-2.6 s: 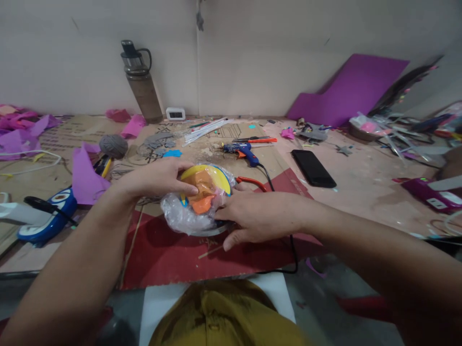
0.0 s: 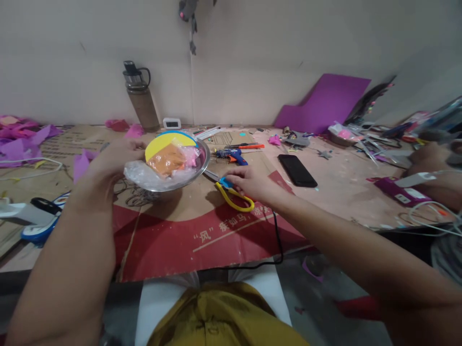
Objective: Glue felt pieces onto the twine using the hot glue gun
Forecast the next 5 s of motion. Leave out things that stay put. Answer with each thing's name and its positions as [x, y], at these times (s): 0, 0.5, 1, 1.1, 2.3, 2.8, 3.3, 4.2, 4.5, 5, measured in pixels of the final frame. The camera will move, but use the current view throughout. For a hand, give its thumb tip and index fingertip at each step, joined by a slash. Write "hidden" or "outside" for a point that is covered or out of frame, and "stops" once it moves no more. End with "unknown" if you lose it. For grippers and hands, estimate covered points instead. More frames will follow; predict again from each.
metal bowl of craft supplies: [173, 167] [171, 154] [185, 168] [187, 169] [235, 133] stops
yellow and blue felt discs with plastic bag: [170, 154] [166, 142] [184, 154] [186, 156] [236, 125] stops
scissors with yellow and red handles: [230, 190] [230, 190] [230, 190] [230, 190] [230, 190] [230, 190] [230, 190] [223, 190] [231, 175] [268, 170]
small blue felt piece: [225, 183] [205, 190] [205, 190] [205, 190] [205, 190] [204, 190] [204, 189] [190, 163] [186, 157] [178, 150]
stack of blue felt cutouts: [225, 183] [205, 190] [205, 190] [205, 190] [205, 190] [204, 190] [204, 189] [190, 163] [186, 157] [178, 150]
left hand: [158, 157]/[156, 158] [154, 148]/[152, 149] [165, 154]/[164, 156] [168, 154]/[165, 157] [202, 185]/[204, 187] [204, 192]/[204, 193] [202, 196]/[203, 194] [195, 165]/[188, 166] [188, 161]/[180, 161] [179, 153]/[174, 153]
right hand: [225, 177]/[225, 183] [200, 180]/[205, 189] [211, 152]/[205, 165] [208, 161]/[203, 169] [241, 121]/[243, 121] [207, 192]/[208, 193] [205, 195]/[208, 191] [232, 194]/[232, 189] [240, 185]/[238, 172] [264, 176]/[266, 164]

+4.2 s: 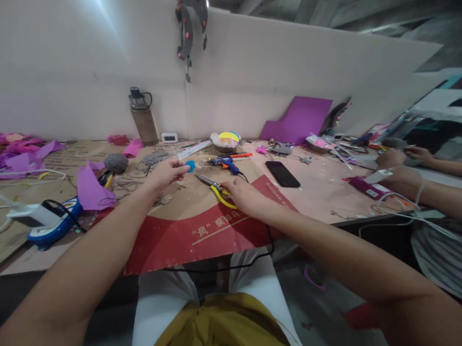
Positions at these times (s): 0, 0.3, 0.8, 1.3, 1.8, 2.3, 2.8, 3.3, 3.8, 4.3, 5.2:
scissors with yellow and red handles: [220, 191] [226, 177] [258, 173] [266, 180] stops
small blue felt piece: [190, 166] [186, 161] [179, 156] [175, 154] [172, 151] [178, 176] [173, 172] [174, 171] [177, 167] [179, 169] [182, 168]
stack of blue felt cutouts: [190, 166] [186, 161] [179, 156] [175, 154] [172, 151] [178, 176] [173, 172] [174, 171] [177, 167] [179, 169] [182, 168]
left hand: [194, 168]/[188, 170] [188, 164]/[181, 166] [180, 159]/[175, 159] [176, 157]/[171, 157] [174, 154]/[168, 154] [179, 180]/[176, 176] [176, 180]/[173, 175] [177, 176]/[173, 171] [178, 169]/[174, 166] [181, 170]/[179, 168] [183, 169]/[181, 169]
right hand: [228, 195]/[228, 191] [235, 186]/[232, 174] [255, 178]/[256, 167] [201, 223]/[191, 199] [200, 224]/[184, 208] [192, 200]/[185, 187] [188, 198]/[186, 182] [189, 219]/[179, 200] [206, 252]/[177, 234] [228, 297]/[190, 268] [202, 253]/[191, 216]

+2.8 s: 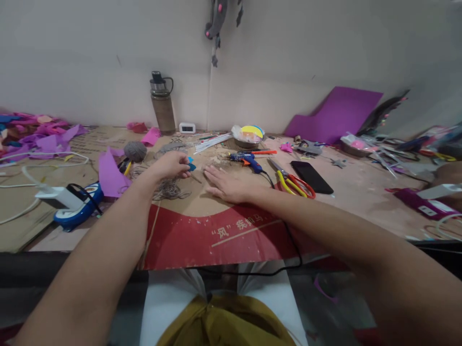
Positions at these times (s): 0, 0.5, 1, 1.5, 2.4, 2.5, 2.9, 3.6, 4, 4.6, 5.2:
small blue felt piece: [191, 164] [192, 164] [195, 159] [197, 162] [200, 161] [199, 161] [206, 165] [211, 170] [212, 175] [211, 173] [209, 168]
stack of blue felt cutouts: [191, 164] [192, 163] [195, 159] [197, 161] [200, 160] [199, 160] [205, 164] [212, 170] [216, 176] [218, 180] [214, 183]
left hand: [193, 173]/[190, 167] [194, 169]/[191, 164] [195, 162]/[192, 158] [198, 163]/[197, 161] [201, 162]/[199, 162] [200, 162]/[198, 162] [205, 168]/[202, 167] [213, 170]/[209, 170] [213, 177]/[208, 178] [210, 174]/[207, 174] [208, 169]/[204, 169]
right hand: [205, 194]/[203, 176] [208, 218]/[196, 195] [233, 262]/[197, 235] [258, 318]/[211, 275] [222, 257]/[209, 214] [217, 288]/[198, 236] [233, 230]/[224, 229] [216, 169]/[219, 173] [219, 171]/[222, 175] [221, 173]/[227, 179] [217, 186]/[216, 183]

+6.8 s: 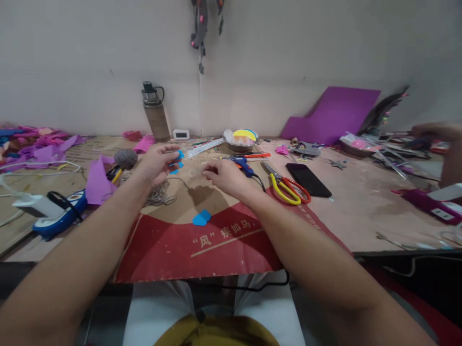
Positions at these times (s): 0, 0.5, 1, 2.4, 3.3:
small blue felt piece: [180, 155] [157, 150] hidden hidden hidden
length of twine: [159, 195] [159, 195] [150, 194] [184, 185] [187, 182]
left hand: [180, 155]/[179, 149] [157, 147]/[155, 141] [169, 152]/[168, 145] [202, 164]/[197, 172] [202, 168]/[195, 176]
right hand: [204, 174]/[203, 179] [201, 185]/[197, 187] [188, 184]/[183, 186] [207, 170]/[204, 170] [204, 170]/[202, 173]

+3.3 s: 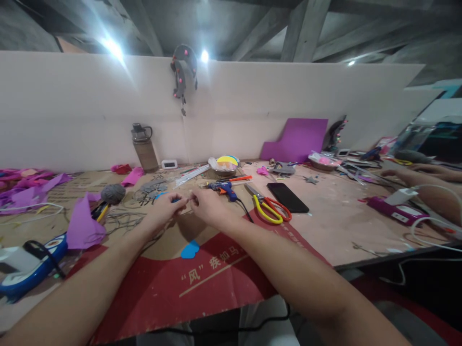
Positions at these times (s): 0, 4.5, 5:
length of twine: [176, 215] [168, 217] [161, 223]
left hand: [190, 199]/[185, 206] [181, 193]/[176, 198] [180, 193]/[177, 199]

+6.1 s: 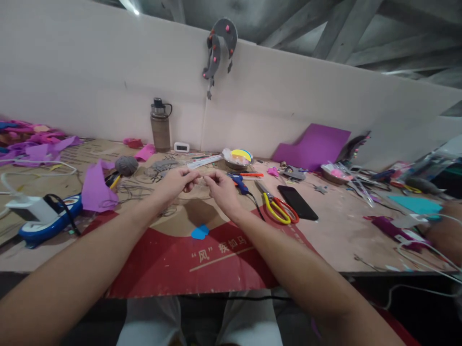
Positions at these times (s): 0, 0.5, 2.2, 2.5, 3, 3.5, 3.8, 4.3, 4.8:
blue hot glue gun: [238, 182] [238, 182] [239, 157] [231, 160] [223, 161] stops
length of twine: [175, 206] [196, 199] [181, 198] [177, 199] [186, 185] stops
left hand: [200, 173]/[199, 181] [210, 179]/[209, 183] [193, 173]/[191, 176] [189, 171]/[188, 174] stops
right hand: [205, 177]/[206, 182] [209, 179]/[208, 180] [233, 174]/[232, 168] [227, 175]/[227, 167] [220, 174]/[219, 170] [219, 177]/[220, 173] stops

